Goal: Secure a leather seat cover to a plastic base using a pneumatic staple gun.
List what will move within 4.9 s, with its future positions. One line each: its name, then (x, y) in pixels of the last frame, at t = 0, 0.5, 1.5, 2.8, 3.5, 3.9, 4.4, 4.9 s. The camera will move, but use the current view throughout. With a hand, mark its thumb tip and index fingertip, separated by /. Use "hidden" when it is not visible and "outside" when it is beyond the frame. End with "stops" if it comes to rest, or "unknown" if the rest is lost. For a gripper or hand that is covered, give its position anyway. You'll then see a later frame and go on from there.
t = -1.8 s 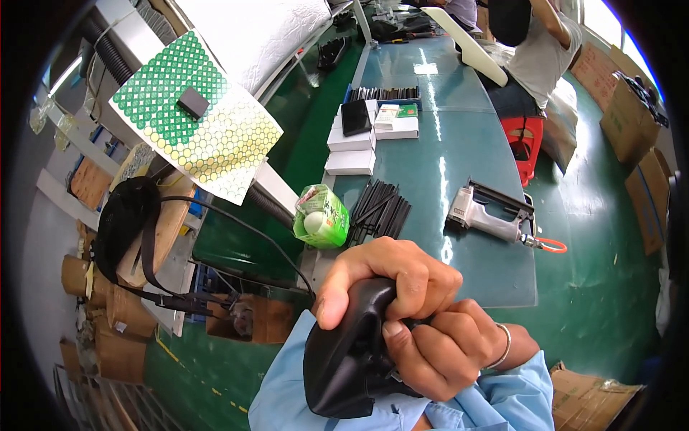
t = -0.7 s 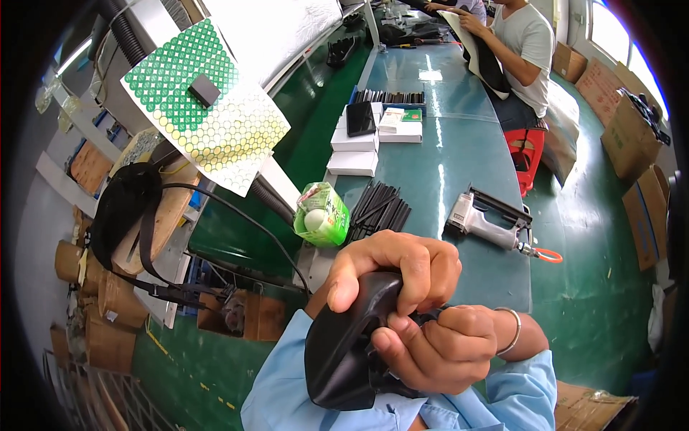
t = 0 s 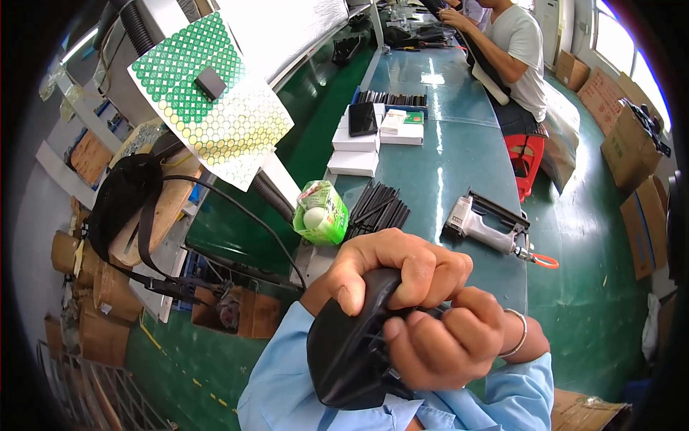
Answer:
black leather-covered seat: (355, 345) (354, 345) (359, 351) (373, 357) (394, 353) (406, 343) (413, 328) (412, 323)
left hand: (319, 311)/(384, 315) (320, 314)/(388, 317) (348, 333)/(363, 310) (329, 421)/(347, 352) (367, 390)/(347, 339) (379, 395)/(354, 341) (340, 423)/(362, 346) (380, 385)/(357, 334)
right hand: (405, 312)/(388, 331) (410, 329)/(390, 345) (404, 341)/(394, 331) (378, 334)/(379, 329) (382, 341)/(389, 335) (385, 365)/(392, 362) (379, 343)/(391, 346) (376, 341)/(381, 335)

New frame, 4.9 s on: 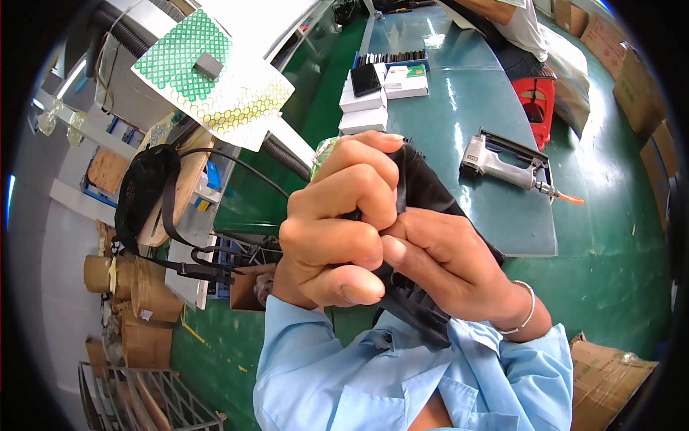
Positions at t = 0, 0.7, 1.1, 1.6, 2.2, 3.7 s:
black leather-covered seat: (415, 232) (417, 224) (426, 255) (424, 254) (417, 263) (397, 262)
left hand: (384, 293)/(362, 250) (370, 330)/(370, 272) (360, 332)/(348, 277) (324, 325)/(336, 273) (277, 348)/(346, 285) (283, 301)/(295, 296)
right hand: (382, 257)/(389, 254) (364, 286)/(379, 273) (456, 197)/(464, 168) (409, 208)/(402, 171) (406, 234)/(381, 193) (488, 163)/(490, 140)

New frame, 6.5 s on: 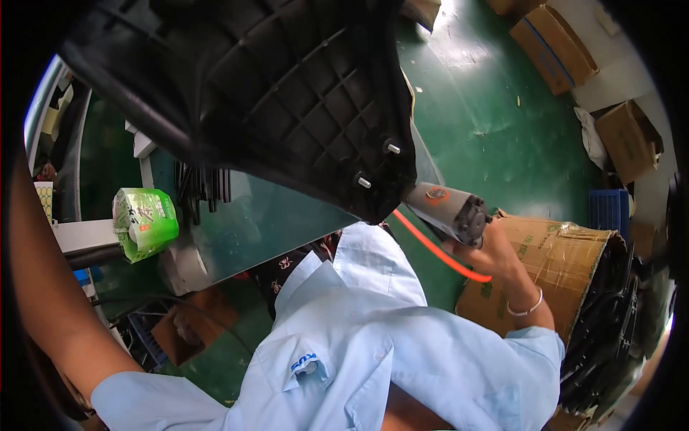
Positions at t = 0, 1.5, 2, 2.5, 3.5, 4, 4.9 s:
black leather-covered seat: hidden hidden hidden (262, 83) (237, 197) (231, 204) (240, 211)
silver pneumatic staple gun: (447, 213) (431, 207) (434, 198) (479, 206) (480, 209) (458, 197) (448, 206)
right hand: (449, 246)/(446, 223) (434, 244)/(433, 224) (453, 226)/(444, 201) (469, 232)/(462, 214) (475, 230)/(474, 214) (471, 218)/(466, 196) (443, 238)/(435, 222)

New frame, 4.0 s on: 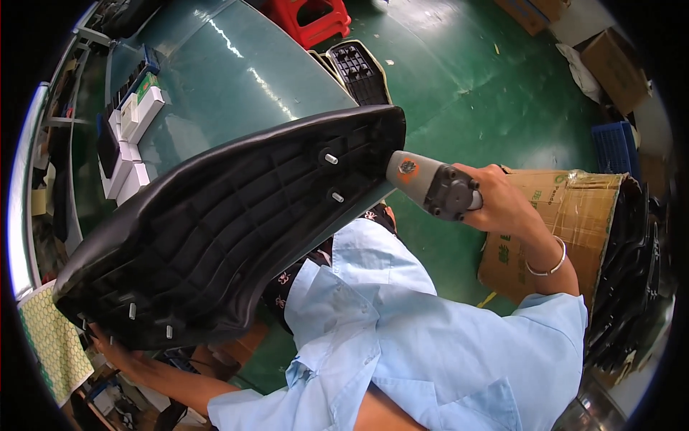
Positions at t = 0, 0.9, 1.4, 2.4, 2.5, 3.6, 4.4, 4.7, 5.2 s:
black leather-covered seat: (226, 232) (233, 239) (245, 248) (259, 238) (261, 236) (265, 212) (271, 216) (270, 212) (273, 209)
silver pneumatic staple gun: (436, 186) (425, 200) (415, 225) (377, 263) (370, 261) (384, 240) (386, 254) (387, 255) (370, 267)
left hand: (89, 322)/(95, 311) (117, 340)/(117, 329) (143, 352)/(141, 341) (172, 337)/(167, 329) (169, 338)/(166, 328) (191, 326)/(187, 313) (228, 332)/(215, 317) (255, 320)/(228, 311) (269, 306)/(240, 297)
right hand: (455, 207)/(445, 184) (425, 238)/(415, 219) (412, 263)/(407, 245) (385, 306)/(387, 290) (381, 301)/(383, 285) (396, 276)/(381, 242) (387, 293)/(380, 260) (381, 295)/(382, 270) (369, 308)/(372, 282)

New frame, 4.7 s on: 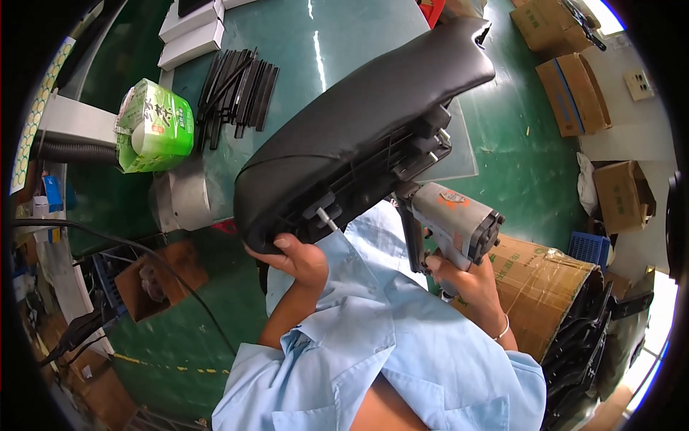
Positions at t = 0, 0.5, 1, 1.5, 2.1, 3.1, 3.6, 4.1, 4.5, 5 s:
black leather-covered seat: (361, 135) (374, 132) (373, 132) (383, 139) (383, 99) (436, 78) (306, 42) (279, 89) (285, 97) (296, 96)
silver pneumatic staple gun: (447, 224) (427, 229) (411, 249) (402, 252) (437, 246) (441, 227) (458, 224) (451, 218) (453, 215) (463, 224)
left hand: (275, 239)/(234, 219) (305, 227)/(263, 207) (321, 220)/(274, 197) (386, 58)/(367, 51) outside unknown
right hand: (428, 259)/(430, 238) (413, 268)/(416, 246) (401, 291)/(402, 268) (394, 293)/(396, 275) (426, 278)/(428, 249) (427, 261)/(427, 255) (444, 257)/(440, 238) (441, 246)/(434, 230) (443, 244)/(432, 233) (450, 253)/(440, 238)

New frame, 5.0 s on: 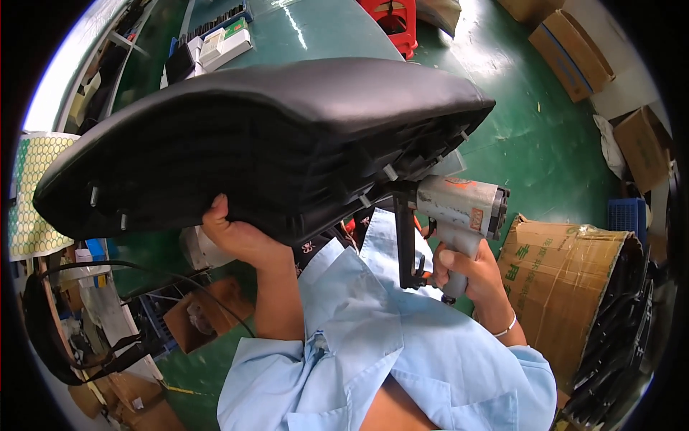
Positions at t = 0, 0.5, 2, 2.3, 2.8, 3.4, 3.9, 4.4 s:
black leather-covered seat: (269, 145) (283, 154) (383, 150) (388, 149) (386, 150) (365, 163) (364, 168) (376, 139)
silver pneumatic staple gun: (450, 223) (442, 224) (473, 216) (460, 214) (453, 215) (426, 234) (410, 242) (431, 231)
left hand: (216, 201)/(219, 184) (266, 195)/(256, 181) (352, 180)/(373, 107) (359, 187)/(395, 116) (359, 169)/(389, 103) (355, 165)/(381, 102) (352, 157)/(373, 94) (380, 97)/(394, 47)
right hand: (439, 254)/(430, 241) (432, 263)/(421, 243) (469, 249)/(470, 218) (461, 251)/(459, 217) (441, 244)/(447, 231) (418, 269)/(425, 249) (404, 282)/(405, 259) (420, 270)/(431, 257)

